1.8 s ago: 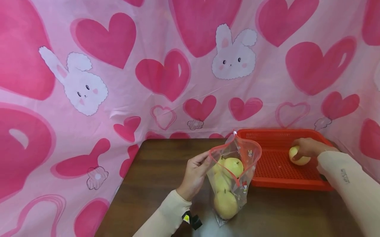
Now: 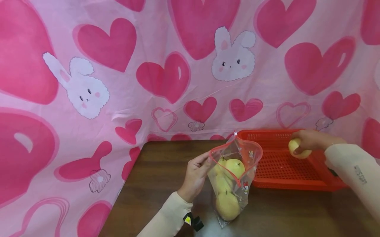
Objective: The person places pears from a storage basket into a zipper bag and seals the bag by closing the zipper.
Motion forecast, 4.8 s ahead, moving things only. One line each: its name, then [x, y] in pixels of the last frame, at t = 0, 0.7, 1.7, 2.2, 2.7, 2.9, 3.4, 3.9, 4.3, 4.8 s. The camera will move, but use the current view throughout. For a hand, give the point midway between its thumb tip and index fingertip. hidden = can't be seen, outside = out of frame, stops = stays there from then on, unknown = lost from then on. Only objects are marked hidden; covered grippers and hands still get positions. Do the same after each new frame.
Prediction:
yellow pear: [299, 148] [298, 144] [294, 142] [291, 140] [288, 139] [286, 138] [282, 138] [276, 138] [272, 134] [264, 132]
right hand: [295, 148] [292, 145] [288, 143] [286, 141] [283, 139] [282, 139] [276, 141] [271, 140] [268, 137] [260, 134]

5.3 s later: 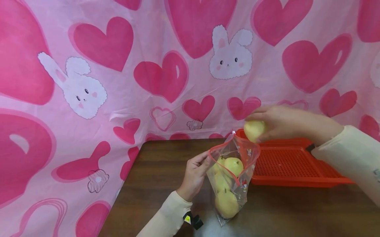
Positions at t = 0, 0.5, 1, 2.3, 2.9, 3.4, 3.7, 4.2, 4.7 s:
yellow pear: [255, 130] [249, 134] [244, 139] [235, 163] [230, 173] [229, 180] [229, 182] stops
right hand: [252, 133] [246, 137] [241, 143] [232, 167] [229, 177] [229, 182] [230, 185] stops

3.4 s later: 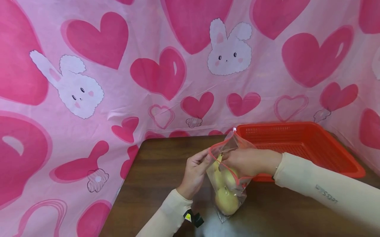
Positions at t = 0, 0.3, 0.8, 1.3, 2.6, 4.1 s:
yellow pear: [230, 177] [230, 179] [230, 181] [230, 181] [236, 186] [236, 186]
clear zipper bag with red seal: [229, 175] [229, 175] [230, 175] [230, 176] [230, 177] [234, 181]
left hand: [214, 152] [215, 152] [215, 153] [215, 153] [215, 156] [231, 132]
right hand: [229, 179] [231, 182] [229, 184] [230, 185] [254, 154] [241, 202]

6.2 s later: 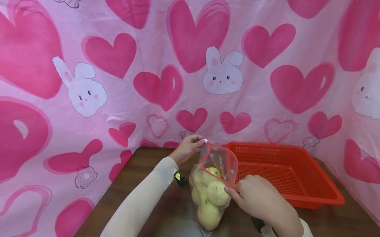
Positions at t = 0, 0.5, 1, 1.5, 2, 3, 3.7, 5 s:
yellow pear: [217, 193] [216, 192] [215, 193] [215, 193] [216, 193] [220, 189] [216, 191] [202, 199]
clear zipper bag with red seal: [212, 186] [210, 187] [209, 187] [208, 186] [208, 187] [210, 187] [205, 190] [191, 197]
left hand: [205, 142] [198, 142] [192, 143] [186, 143] [178, 146] [172, 153] [166, 158] [147, 168]
right hand: [235, 199] [238, 196] [240, 195] [243, 191] [246, 188] [248, 173] [245, 173] [234, 177]

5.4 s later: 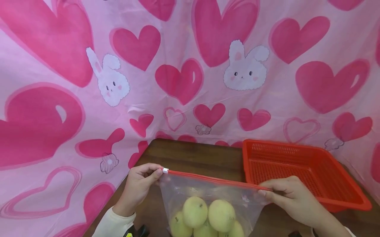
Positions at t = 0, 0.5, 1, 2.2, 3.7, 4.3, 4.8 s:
yellow pear: [221, 215] [217, 211] [216, 200] [215, 194] [215, 179] [215, 168] [219, 176]
clear zipper bag with red seal: [211, 209] [207, 203] [205, 196] [204, 194] [204, 177] [207, 172] [213, 183]
left hand: [163, 172] [166, 165] [171, 156] [179, 154] [172, 142] [177, 157] [186, 173]
right hand: [260, 195] [248, 182] [240, 167] [237, 166] [245, 154] [243, 137] [243, 141]

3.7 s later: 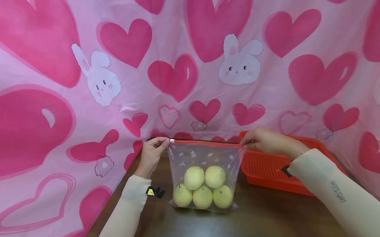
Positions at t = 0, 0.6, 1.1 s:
yellow pear: [215, 176] [215, 165] [220, 173]
clear zipper bag with red seal: [204, 175] [207, 170] [214, 180]
left hand: [170, 142] [177, 157] [187, 172]
right hand: [244, 150] [241, 133] [241, 136]

